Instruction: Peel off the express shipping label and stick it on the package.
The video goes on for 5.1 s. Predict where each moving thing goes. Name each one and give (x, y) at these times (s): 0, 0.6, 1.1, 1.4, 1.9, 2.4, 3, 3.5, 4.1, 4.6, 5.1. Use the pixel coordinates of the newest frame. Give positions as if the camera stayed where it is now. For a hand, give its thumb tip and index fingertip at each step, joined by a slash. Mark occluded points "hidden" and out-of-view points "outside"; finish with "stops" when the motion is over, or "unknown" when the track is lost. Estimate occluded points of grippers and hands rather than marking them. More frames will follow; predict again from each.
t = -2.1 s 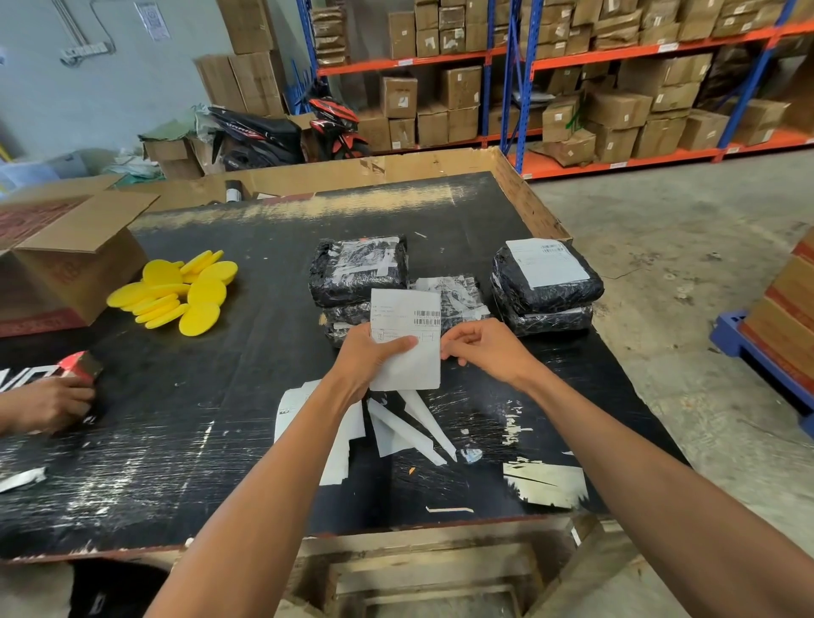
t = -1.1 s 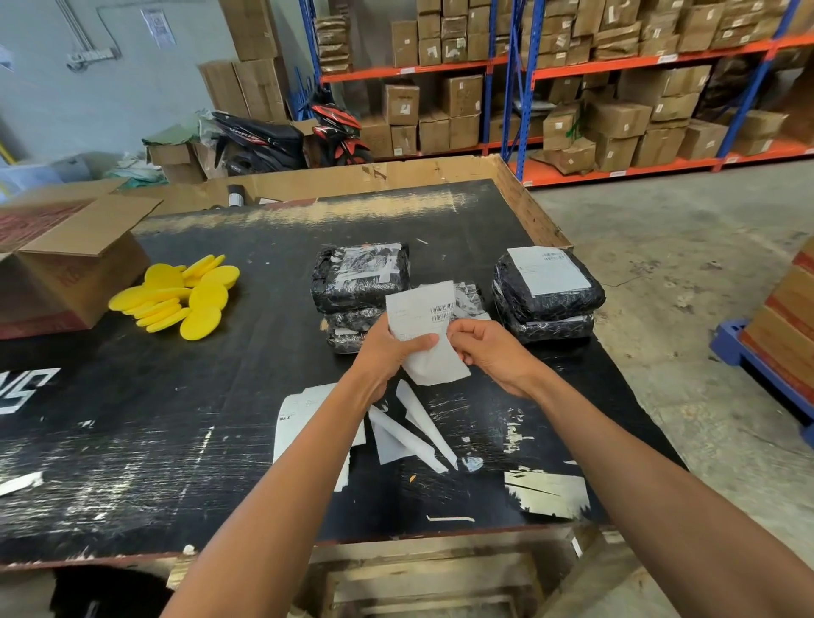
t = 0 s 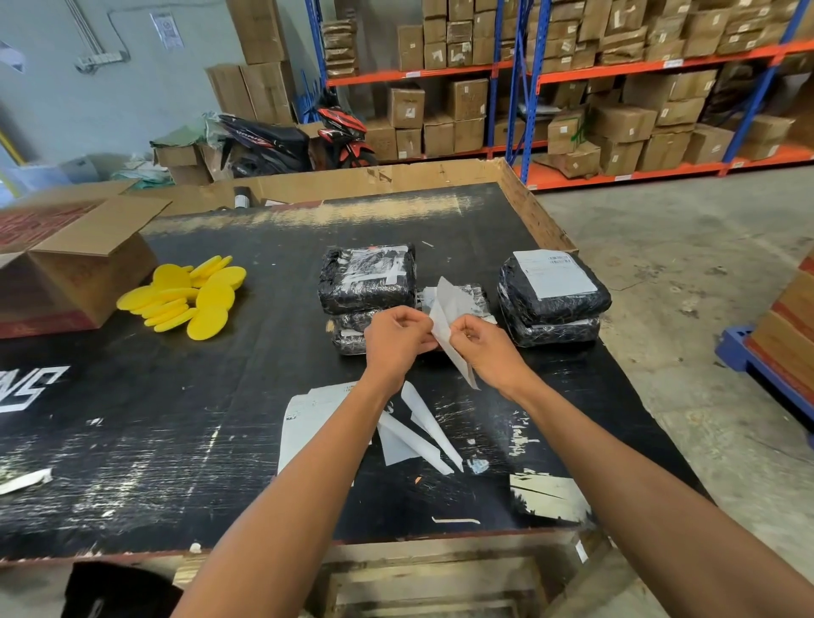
white shipping label: (452, 326) (446, 349) (457, 350) (449, 355) (445, 337) (454, 354) (432, 318) (371, 293) (413, 298) (476, 311) (472, 297)
white label backing sheet: hidden hidden hidden hidden hidden hidden (454, 366) (461, 377) (425, 432) stops
left hand: (427, 327)/(432, 326) (439, 327)/(437, 333) (445, 329)/(454, 327) (447, 314)/(447, 314) (428, 314)/(432, 318) (439, 317)/(448, 314) (395, 306)/(401, 307) (333, 283)/(336, 281) (385, 282)/(400, 285) (416, 296)/(417, 290) (445, 299)/(446, 279)
right hand: (450, 336)/(449, 344) (446, 324)/(443, 325) (465, 317)/(460, 330) (449, 319)/(454, 333) (456, 327)/(463, 336) (449, 300)/(449, 309) (475, 323)/(466, 322) (466, 367)/(465, 366) (418, 339)/(442, 313) (489, 317)/(493, 318) (478, 313)/(488, 303)

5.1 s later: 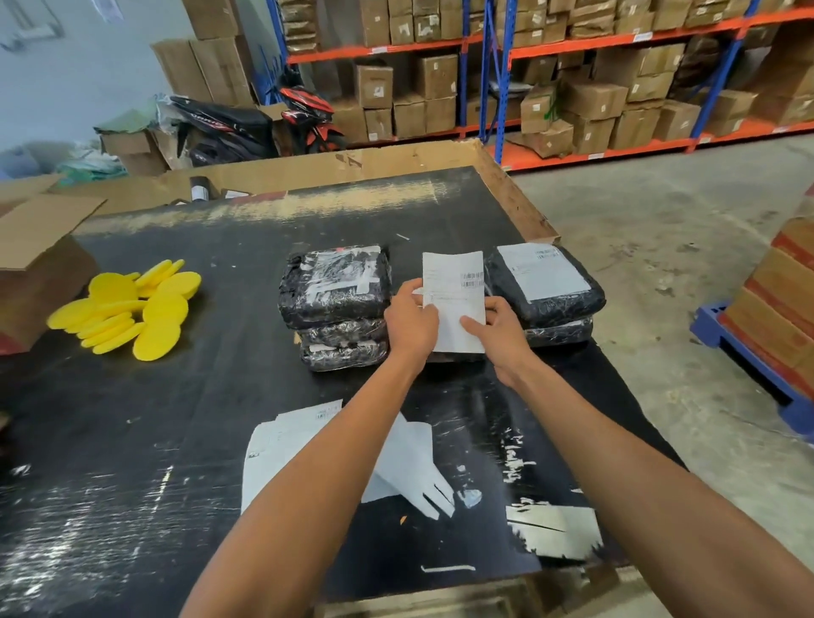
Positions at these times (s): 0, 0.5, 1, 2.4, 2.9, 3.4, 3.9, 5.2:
white shipping label: (454, 302) (440, 298) (439, 298) (445, 315) (439, 312) (431, 293) (514, 239) (555, 250)
black plastic-wrapped package: (452, 356) (452, 356) (452, 356) (452, 356) (435, 335) (433, 311) (510, 254) (549, 264)
left hand: (425, 306)/(425, 283) (408, 307)/(394, 286) (412, 314)/(400, 286) (436, 295)/(427, 279) (436, 308)/(406, 295) (423, 294)/(403, 288) (442, 329)/(427, 317) (379, 366)/(392, 364)
right hand: (461, 319)/(472, 306) (453, 320)/(461, 301) (449, 323)/(459, 304) (460, 303)/(468, 292) (443, 300)/(445, 312) (434, 277)/(459, 281) (523, 207)/(535, 225) (453, 311)/(451, 305)

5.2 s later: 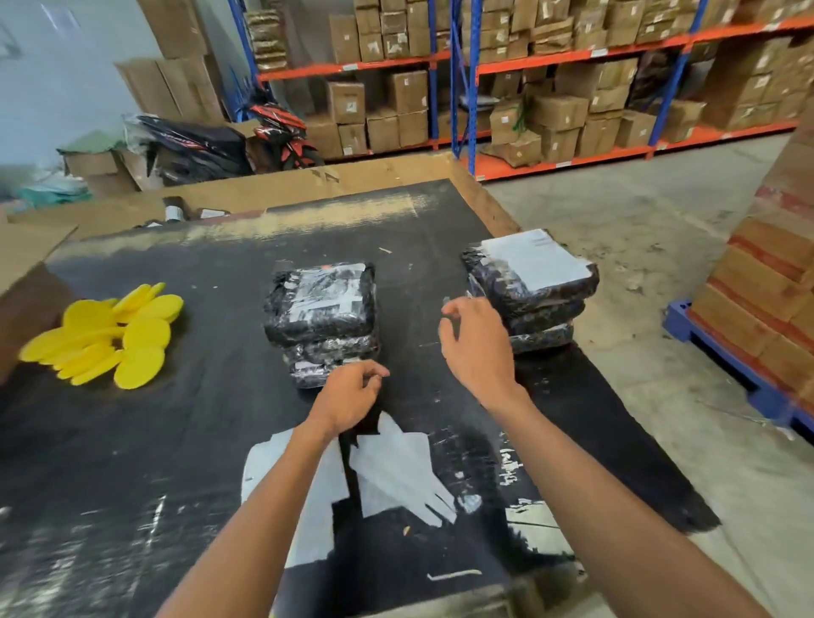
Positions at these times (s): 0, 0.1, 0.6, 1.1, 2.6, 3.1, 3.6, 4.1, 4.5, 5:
white shipping label: (309, 497) (309, 497) (306, 485) (351, 428) (408, 419) (404, 424) (405, 431) (418, 429) (442, 420) (436, 367)
left hand: (376, 378)/(388, 375) (337, 394)/(356, 390) (276, 446)/(283, 423) (276, 444)/(282, 421) (414, 378)/(409, 373) (414, 384)/(407, 379) (415, 391)/(409, 383) (429, 377)/(403, 338) (436, 353)/(430, 357) (409, 351)/(417, 353)
right hand: (447, 320)/(444, 315) (402, 371)/(396, 372) (325, 442)/(341, 447) (372, 404)/(376, 411) (446, 374)/(443, 380) (441, 381)/(438, 387) (440, 389)/(438, 395) (440, 376)/(439, 385) (435, 361)/(435, 375) (443, 357)/(438, 368)

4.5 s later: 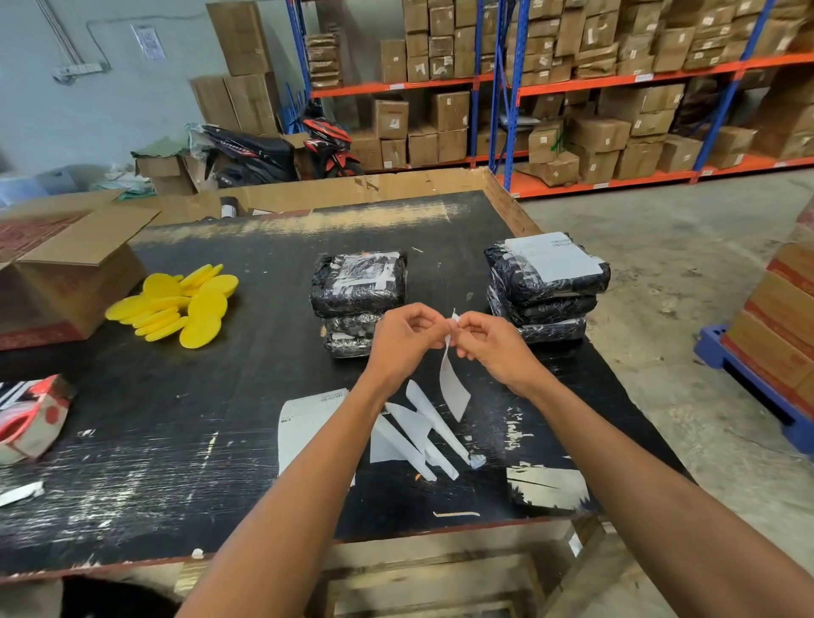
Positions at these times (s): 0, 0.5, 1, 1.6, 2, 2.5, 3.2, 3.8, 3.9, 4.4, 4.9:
white shipping label: (452, 376) (450, 334) (440, 316) (353, 283) (409, 288) (454, 295) (355, 255) (358, 256) (358, 257) (362, 268) (365, 275)
white label backing sheet: hidden hidden (467, 362) (431, 382) (410, 416) stops
left hand: (451, 323)/(446, 328) (427, 322)/(434, 324) (408, 310)/(412, 306) (340, 288)/(338, 287) (382, 285)/(385, 282) (392, 277)/(403, 270) (331, 255)/(329, 249) (340, 264)/(335, 250) (340, 264)/(335, 249) (345, 270)/(328, 231) (352, 258)/(363, 250)
right hand: (450, 332)/(449, 342) (457, 331)/(451, 340) (468, 322)/(468, 329) (473, 395)/(460, 380) (469, 342)/(471, 323) (468, 286)/(464, 284) (368, 266)/(374, 252) (369, 277)/(377, 254) (369, 277)/(378, 255) (370, 275)/(379, 262) (377, 263)/(377, 251)

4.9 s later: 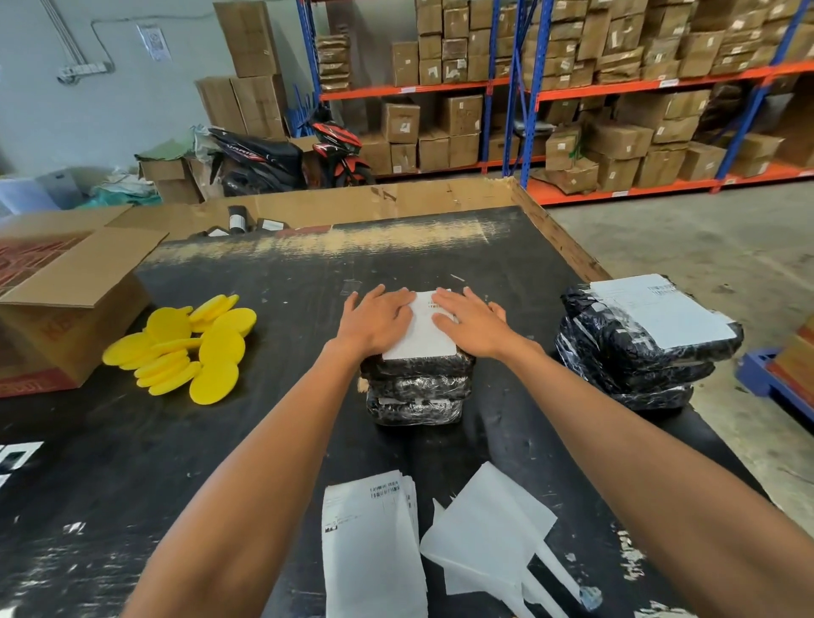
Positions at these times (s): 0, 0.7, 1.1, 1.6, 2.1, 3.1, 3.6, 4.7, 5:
white shipping label: (420, 326) (418, 330) (405, 325) (529, 365) (700, 473) (724, 461) stops
black plastic-wrapped package: (417, 340) (416, 340) (409, 338) (522, 378) (704, 491) (715, 473) stops
white shipping label: (371, 552) (371, 552) (371, 552) (371, 552) (371, 552) (371, 552) (386, 569) (449, 468) (469, 482)
left hand: (404, 305)/(414, 292) (371, 302)/(369, 295) (355, 311)/(362, 297) (432, 356)/(438, 351) (459, 375)/(443, 351) (395, 461)/(402, 427) (366, 505)/(364, 472) (446, 457)/(444, 439) (471, 451)/(463, 433)
right hand: (436, 312)/(431, 294) (453, 298)/(459, 322) (422, 290)/(437, 306) (551, 346)/(532, 352) (722, 450)/(695, 450) (541, 446)/(532, 429) (394, 522)/(426, 533) (476, 458)/(469, 445) (504, 457)/(504, 447)

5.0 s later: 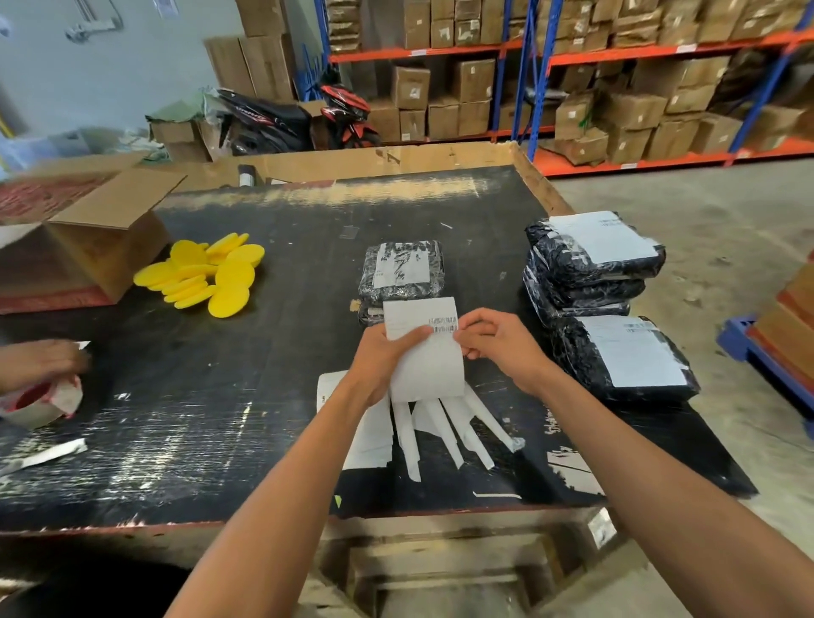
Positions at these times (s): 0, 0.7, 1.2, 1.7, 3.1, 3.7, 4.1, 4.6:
white shipping label: (424, 349) (425, 350) (423, 349) (423, 345) (419, 340) (424, 346) (426, 337) (451, 352)
left hand: (428, 332)/(426, 323) (433, 334)/(429, 326) (433, 335)/(429, 326) (431, 332)/(428, 321) (428, 325)/(425, 316) (433, 329)/(436, 318) (433, 321)/(431, 311) (451, 305)/(447, 300)
right hand: (455, 338)/(456, 333) (465, 327)/(459, 331) (464, 325)/(460, 333) (456, 324)/(452, 331) (459, 316)/(455, 323) (454, 319)/(451, 324) (460, 314)/(455, 318) (453, 313)/(451, 325)

